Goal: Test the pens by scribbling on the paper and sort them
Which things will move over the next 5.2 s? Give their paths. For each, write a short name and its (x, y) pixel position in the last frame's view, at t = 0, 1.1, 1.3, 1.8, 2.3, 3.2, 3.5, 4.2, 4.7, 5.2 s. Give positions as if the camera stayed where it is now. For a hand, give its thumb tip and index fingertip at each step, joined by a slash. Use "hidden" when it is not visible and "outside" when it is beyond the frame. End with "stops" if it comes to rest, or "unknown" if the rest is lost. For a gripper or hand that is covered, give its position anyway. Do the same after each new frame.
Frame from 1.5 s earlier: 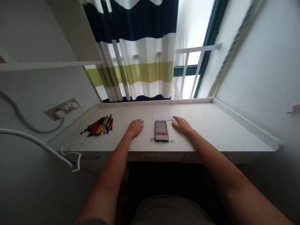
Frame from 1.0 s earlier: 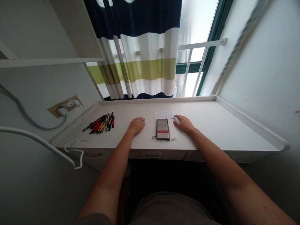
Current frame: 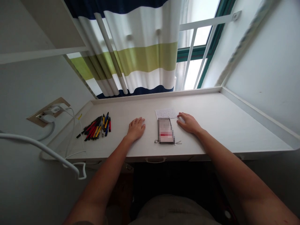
red pen with black ends: hidden hidden hidden (140, 118) (165, 109) (165, 111) (165, 113) (166, 111) (160, 112) (160, 111)
black grip section of red pen: hidden hidden hidden (145, 113) (171, 109) hidden hidden (170, 109) (164, 110) (167, 109)
left hand: (144, 125)/(144, 120) (125, 126)/(124, 121) (111, 130)/(110, 128) (136, 124)/(138, 124) (161, 109)/(162, 109) (163, 112)/(161, 115) (163, 113)/(162, 121) (169, 111)/(166, 116) (163, 112)/(158, 117) (161, 112)/(159, 116)
right hand: (177, 121)/(176, 117) (176, 119)/(173, 116) (143, 123)/(141, 121) (151, 117)/(152, 117) (169, 103)/(174, 110) (166, 103)/(174, 112) (167, 106)/(173, 118) (169, 99)/(175, 111) (163, 106)/(168, 114) (163, 112)/(165, 109)

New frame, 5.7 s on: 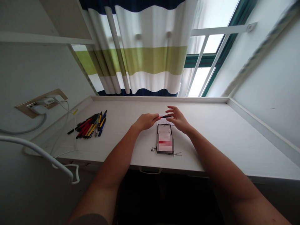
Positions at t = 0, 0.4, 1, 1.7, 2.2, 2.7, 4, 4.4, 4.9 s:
red pen with black ends: (159, 117) (158, 118) (158, 118) (156, 116) (152, 116) (147, 116) (138, 119) stops
black grip section of red pen: (168, 116) (167, 116) (169, 117) (172, 115) (176, 115) (176, 117) (176, 119) hidden hidden
left hand: (160, 118)/(158, 121) (160, 119)/(157, 121) (160, 119)/(157, 121) (159, 117)/(159, 118) (154, 117)/(155, 117) (151, 119)/(150, 116) (145, 112)/(145, 113) (154, 120)/(154, 121) (155, 119)/(155, 120)
right hand: (165, 117)/(166, 109) (165, 117)/(165, 113) (165, 117)/(166, 117) (168, 116)/(167, 115) (173, 116)/(169, 115) (173, 118)/(170, 117) (183, 113)/(183, 112) (169, 121)/(168, 123) (168, 118)/(167, 120)

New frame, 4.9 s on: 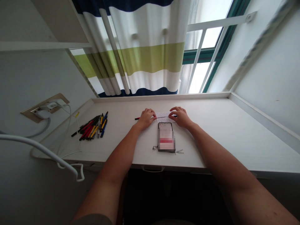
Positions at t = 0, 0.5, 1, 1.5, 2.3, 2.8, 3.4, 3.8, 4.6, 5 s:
red pen with black ends: (138, 119) (138, 119) (138, 119) (138, 119) (138, 119) (147, 116) (154, 116) (156, 116) (161, 118) (162, 118)
left hand: (156, 118)/(156, 119) (156, 119)/(156, 119) (157, 117)/(157, 118) (156, 117)/(157, 118) (155, 111)/(157, 109) (149, 117)/(148, 118) (155, 116)/(156, 116) (157, 117)/(158, 117) (162, 118)/(163, 118) (161, 118)/(163, 119)

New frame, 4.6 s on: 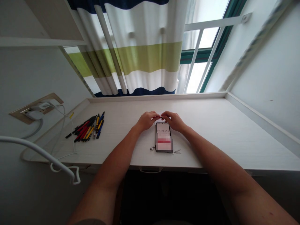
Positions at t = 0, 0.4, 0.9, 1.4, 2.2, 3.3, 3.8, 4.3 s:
red pen with black ends: (159, 117) (160, 117) (161, 116) (161, 117) (163, 117) (190, 104) (198, 106) (193, 106)
black grip section of red pen: hidden hidden (167, 116) (168, 117) (167, 116) (179, 112) (184, 112) (181, 111)
left hand: (159, 118)/(161, 118) (159, 118)/(161, 118) (159, 118)/(161, 118) (160, 117)/(162, 118) (160, 118)/(163, 118) (157, 113)/(157, 115) stops
right hand: (163, 116)/(161, 118) (162, 117)/(162, 122) (161, 118)/(162, 117) (162, 116)/(164, 120) (161, 117)/(163, 119) (198, 95)/(186, 106) (213, 92)/(203, 107) (203, 92)/(197, 106)

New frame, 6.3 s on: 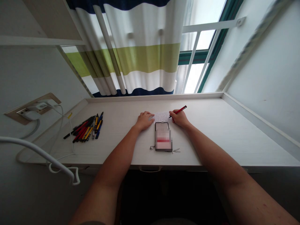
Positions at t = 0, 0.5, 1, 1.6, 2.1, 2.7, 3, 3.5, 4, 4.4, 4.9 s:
red pen with black ends: (178, 111) (180, 111) (175, 113) (212, 123) (238, 137) stops
blue pen: (99, 129) (99, 129) (99, 129) hidden hidden hidden (98, 126) (122, 118) (170, 112) (166, 110) (167, 111)
black grip section of red pen: (171, 116) (173, 116) (173, 122) (199, 126) (225, 129) stops
black grip section of blue pen: hidden hidden hidden hidden hidden hidden hidden (120, 110) (165, 106) (162, 107) (161, 108)
left hand: (154, 119)/(154, 116) (154, 119)/(154, 116) (154, 118)/(155, 114) (202, 121)/(203, 122) (227, 127)/(232, 127) (102, 129)/(105, 125) (96, 135)/(100, 133) (122, 123)/(121, 121) (161, 99)/(166, 101) (159, 101)/(161, 103) (159, 102)/(162, 104)
right hand: (169, 113)/(170, 117) (171, 109)/(172, 116) (169, 113)/(174, 102) (220, 126)/(220, 124) (244, 141)/(241, 141) (124, 126)/(123, 128) (100, 134)/(97, 134) (122, 119)/(123, 115) (169, 110)/(165, 117) (168, 110)/(166, 117) (165, 114)/(166, 114)

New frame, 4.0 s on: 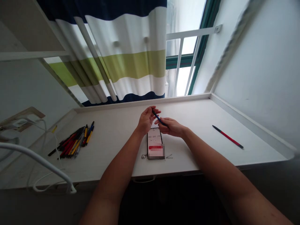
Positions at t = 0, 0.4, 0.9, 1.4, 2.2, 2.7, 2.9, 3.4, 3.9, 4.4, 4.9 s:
blue pen: (159, 118) (155, 117) (156, 118) (160, 118) (172, 113) (171, 116) (173, 114) (168, 116) (170, 120) stops
black grip section of blue pen: (154, 112) (151, 114) (151, 115) (152, 115) (147, 114) (148, 117) (146, 118) (146, 120) (146, 123) stops
thin ink refill of blue pen: hidden hidden hidden hidden (154, 112) (159, 116) (161, 114) (157, 116) (159, 122) (160, 124) (158, 124)
left hand: (150, 105)/(155, 107) (148, 107)/(151, 109) (148, 109)/(151, 110) (151, 110)/(152, 113) (145, 112)/(145, 114) (148, 117)/(146, 116) (145, 118)/(145, 117) (153, 118)/(153, 115) (150, 124)/(149, 123) (133, 111)/(137, 112) (150, 126)/(150, 126)
right hand: (158, 117)/(155, 124) (157, 116)/(157, 122) (155, 121)/(157, 120) (156, 120)/(161, 120) (167, 113)/(166, 114) (165, 115)/(164, 118) (167, 113)/(167, 116) (163, 115)/(162, 117) (164, 120)/(163, 121) (168, 112)/(167, 110) (160, 123)/(159, 124)

